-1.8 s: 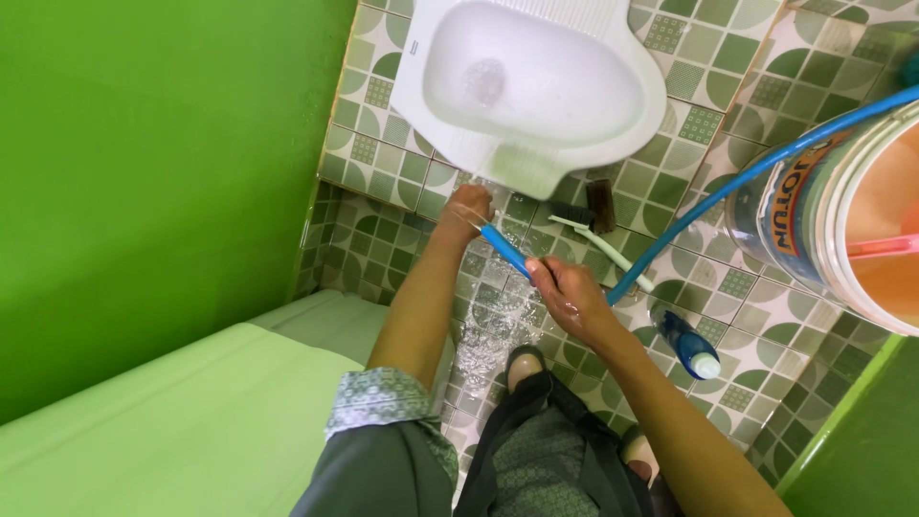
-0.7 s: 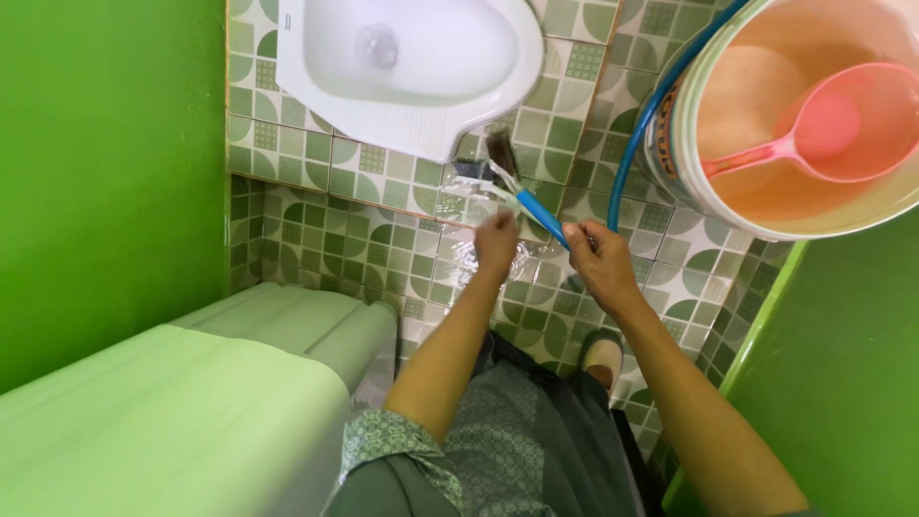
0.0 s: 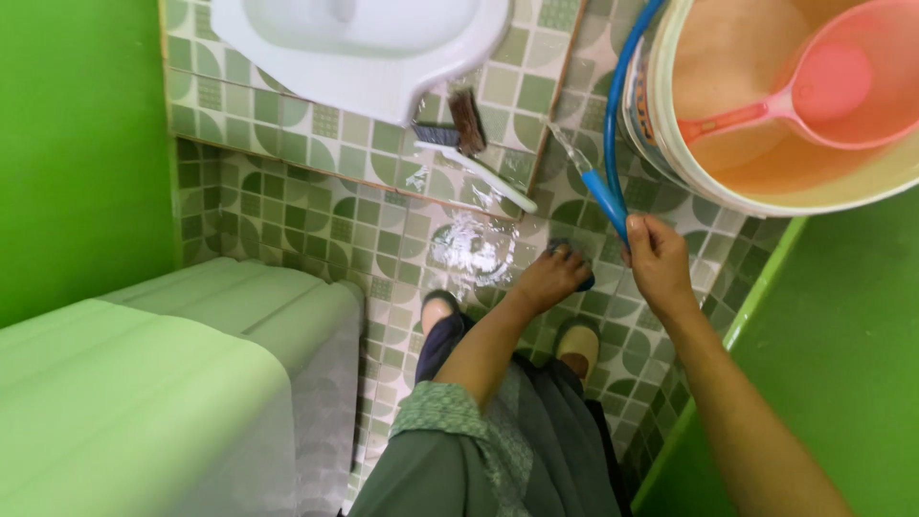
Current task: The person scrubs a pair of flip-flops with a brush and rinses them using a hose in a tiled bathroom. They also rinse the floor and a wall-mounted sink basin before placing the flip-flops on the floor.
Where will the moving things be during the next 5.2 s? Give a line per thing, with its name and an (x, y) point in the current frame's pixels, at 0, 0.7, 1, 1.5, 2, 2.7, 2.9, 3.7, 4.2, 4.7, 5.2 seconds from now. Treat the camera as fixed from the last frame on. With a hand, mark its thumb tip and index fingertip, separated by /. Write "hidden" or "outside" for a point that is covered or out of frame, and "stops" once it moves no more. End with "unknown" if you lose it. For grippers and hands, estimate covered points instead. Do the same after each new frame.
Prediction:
blue water hose: (612, 122) (592, 155) (596, 156) (604, 145) (599, 142) (586, 132) (578, 153) (562, 149) (506, 129) (496, 111) (517, 97)
blue bottle with white cap: (574, 270) (365, 173) (365, 162) (336, 169) (336, 169) (336, 169) (336, 169) (352, 184) (303, 233) (283, 287) (282, 298)
pair of scrub brushes (white-handled and brown): (462, 145) (462, 145) (462, 145) (483, 149) (465, 121) (451, 162) (394, 209) (369, 215) (333, 257) (318, 309) (320, 324)
left hand: (569, 282)/(580, 271) (357, 200)/(351, 161) (341, 157)/(338, 153) (491, 163)/(481, 182) (486, 135)/(454, 137) (462, 189)/(439, 170) (415, 225)/(389, 209) (353, 215)/(364, 197) (317, 260)/(320, 252) (298, 309)/(297, 299) (306, 337)/(305, 316)
right hand: (631, 219)/(620, 235) (532, 233)/(532, 251) (548, 230)/(546, 251) (556, 236)/(556, 253) (563, 242)/(561, 259) (528, 224)/(527, 246) (500, 226)/(502, 249) (465, 210)/(475, 225) (404, 223)/(422, 185) (371, 189)/(391, 183) (401, 162)/(402, 159)

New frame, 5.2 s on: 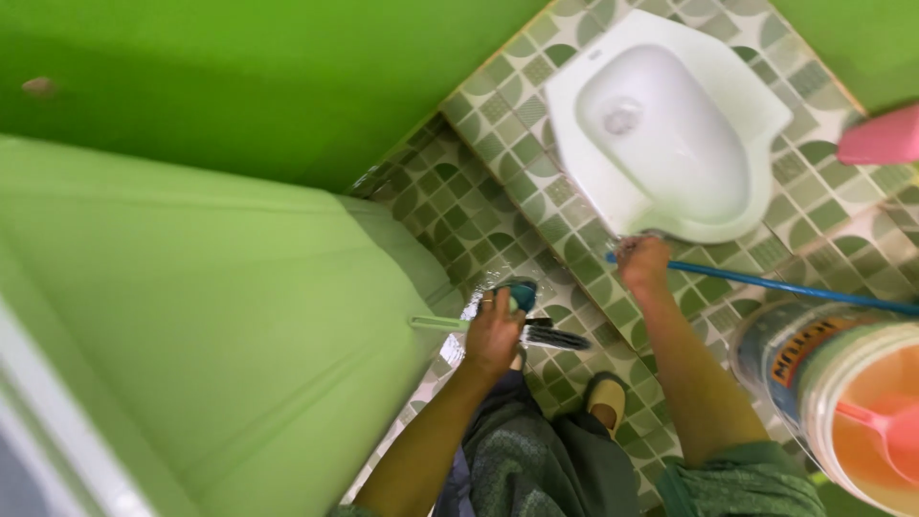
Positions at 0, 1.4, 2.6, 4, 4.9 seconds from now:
blue water hose: (747, 279) (748, 275) (808, 295) (887, 331) (812, 306)
blue bottle with white cap: (517, 296) (550, 296) (561, 280) (607, 325) (677, 286)
pair of scrub brushes (white-handled and brown): (528, 332) (562, 334) (563, 308) (593, 347) (660, 306)
left hand: (510, 333)/(520, 318) (525, 333)/(535, 319) (535, 309)/(536, 289) (565, 345)/(559, 321) (627, 296)/(635, 289)
right hand: (620, 250)/(623, 248) (629, 296)/(635, 299) (642, 285)/(648, 277) (721, 330)/(728, 325) (775, 387)/(765, 378)

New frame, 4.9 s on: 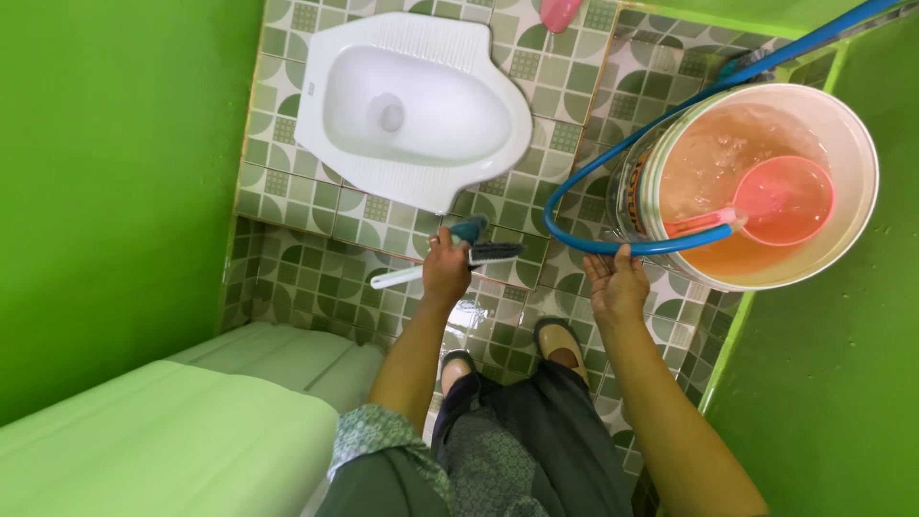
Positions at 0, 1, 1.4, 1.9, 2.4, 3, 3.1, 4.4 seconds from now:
blue water hose: (596, 164) (610, 133) (609, 135) (634, 168) (611, 179) (612, 140) (608, 142) (631, 142)
pair of scrub brushes (white-handled and brown): (475, 256) (518, 228) (519, 189) (536, 204) (537, 175) stops
left hand: (467, 260)/(467, 250) (519, 255)/(505, 247) (524, 198)/(515, 203) (515, 232)/(516, 226) (530, 211)/(516, 210) (519, 212)/(525, 207) (512, 206)/(520, 201) (548, 198)/(548, 178)
right hand: (627, 247)/(619, 244) (682, 226)/(658, 220) (668, 249)/(644, 244) (565, 281)/(570, 267) (548, 277)/(545, 263) (494, 216)/(500, 199) (486, 210)/(494, 197) (511, 207)/(514, 201)

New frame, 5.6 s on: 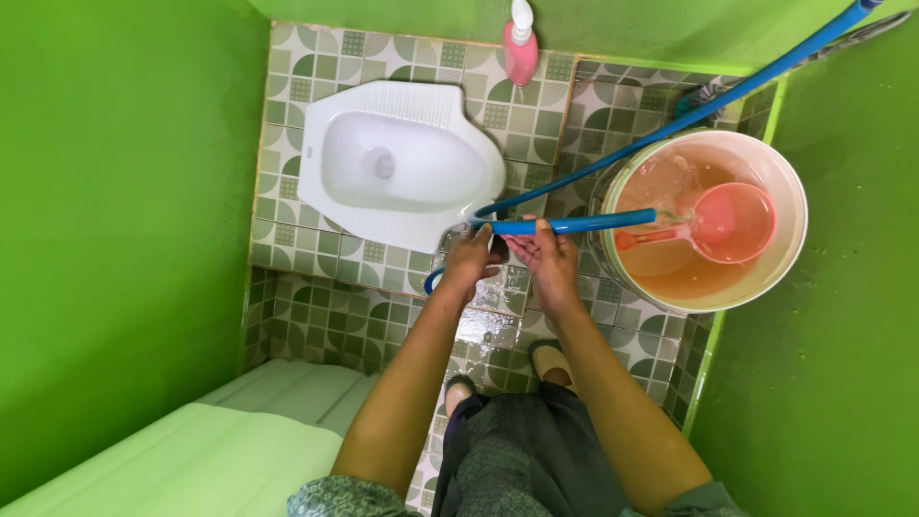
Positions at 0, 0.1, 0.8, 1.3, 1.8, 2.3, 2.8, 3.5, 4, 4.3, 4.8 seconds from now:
blue water hose: (574, 177) (591, 172) (616, 165) (630, 157) (661, 134) (640, 150) (622, 148) (583, 150) (567, 159) (574, 159) (586, 130)
left hand: (487, 226)/(492, 231) (490, 222)/(502, 243) (564, 216)/(546, 177) (547, 216)/(551, 177) (566, 211)/(582, 196) (537, 220)/(536, 223) (484, 199)/(480, 203) (460, 187)/(481, 174) (424, 210)/(429, 209) (452, 200)/(467, 193) (546, 153)/(552, 154)
right hand: (545, 222)/(527, 218) (552, 225)/(534, 225) (494, 259)/(492, 245) (489, 267)/(489, 251) (556, 297)/(569, 283) (566, 293)/(568, 287) (550, 285)/(549, 282) (534, 171)/(527, 177) (512, 178)/(514, 174) (526, 171)/(530, 173) (509, 185)/(512, 179)

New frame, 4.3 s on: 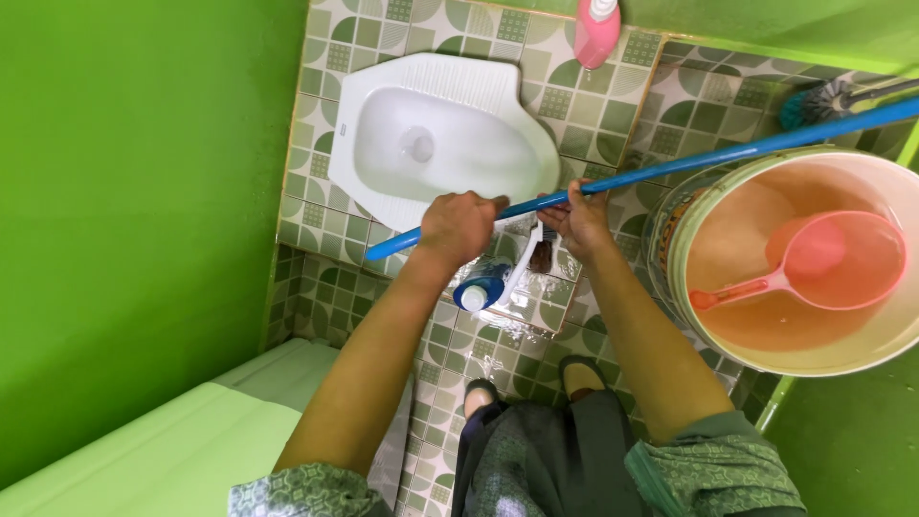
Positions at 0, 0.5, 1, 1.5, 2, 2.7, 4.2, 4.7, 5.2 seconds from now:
blue water hose: (632, 177) (644, 148) (678, 152) (618, 192) (608, 196) (610, 199) (629, 122) (754, 38) outside
left hand: (486, 215)/(504, 208) (599, 174)/(606, 175) (672, 151)/(677, 153) (448, 247)/(468, 245) (388, 276)/(409, 259) (388, 286)/(414, 265) (610, 107)/(595, 65) (748, 22)/outside outside
right hand: (574, 181)/(577, 181) (552, 196)/(557, 188) (579, 190)/(577, 191) (574, 197)/(579, 196) (580, 193)/(587, 197) (577, 197)/(583, 197) (853, 100)/(819, 94) outside/(856, 162) (777, 259)/(749, 251)

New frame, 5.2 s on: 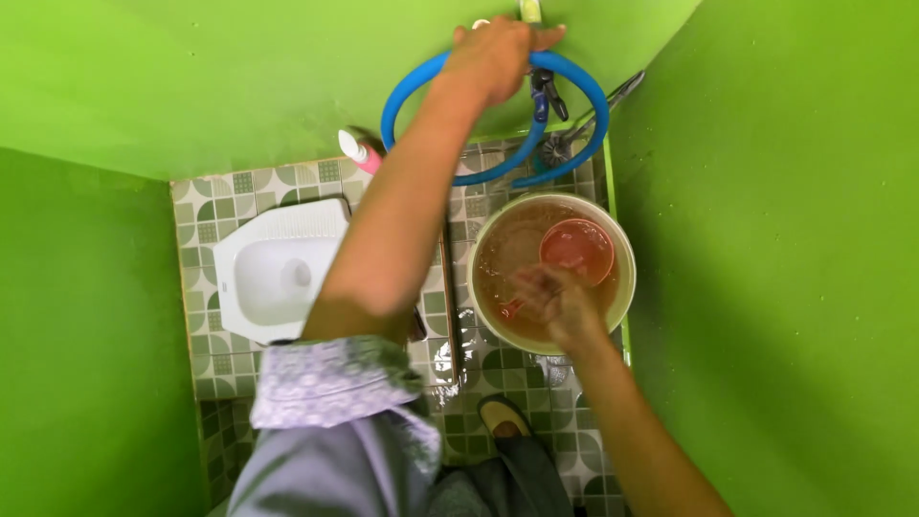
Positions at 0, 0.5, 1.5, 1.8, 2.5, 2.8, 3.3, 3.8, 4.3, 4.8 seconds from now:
blue water hose: (438, 65) (548, 44) (517, 57) (536, 52) (524, 60) stops
blue bottle with white cap: (387, 364) (387, 364) (387, 364) (387, 364) (387, 364) (387, 364) (387, 364) (387, 364) (387, 364) (366, 385)
pair of scrub brushes (white-handled and brown): (416, 326) (416, 326) (416, 326) (416, 326) (416, 326) (416, 326) (416, 326) (414, 322) (426, 310) (267, 336)
black tap lever handle: (554, 98) (554, 98) (554, 98) (554, 98) (570, 83) (591, 67) (613, 57) hidden hidden hidden
left hand: (511, 57)/(557, 36) (479, 72)/(513, 7) (469, 169)/(454, 110) (464, 215)/(450, 170) (465, 238)/(455, 202) (446, 253)/(436, 218) (376, 292)/(365, 268) (439, 341)/(417, 323) (439, 318)/(416, 314) (304, 343)/(286, 341)
right hand: (546, 266)/(532, 267) (633, 94)/(637, 95) (618, 214)/(629, 217) (617, 200)/(639, 189) (579, 109)/(587, 103) (610, 78)/(617, 81) (565, 128)/(583, 141) (449, 356)/(449, 341) (465, 368)/(459, 354) (381, 397)/(359, 378)

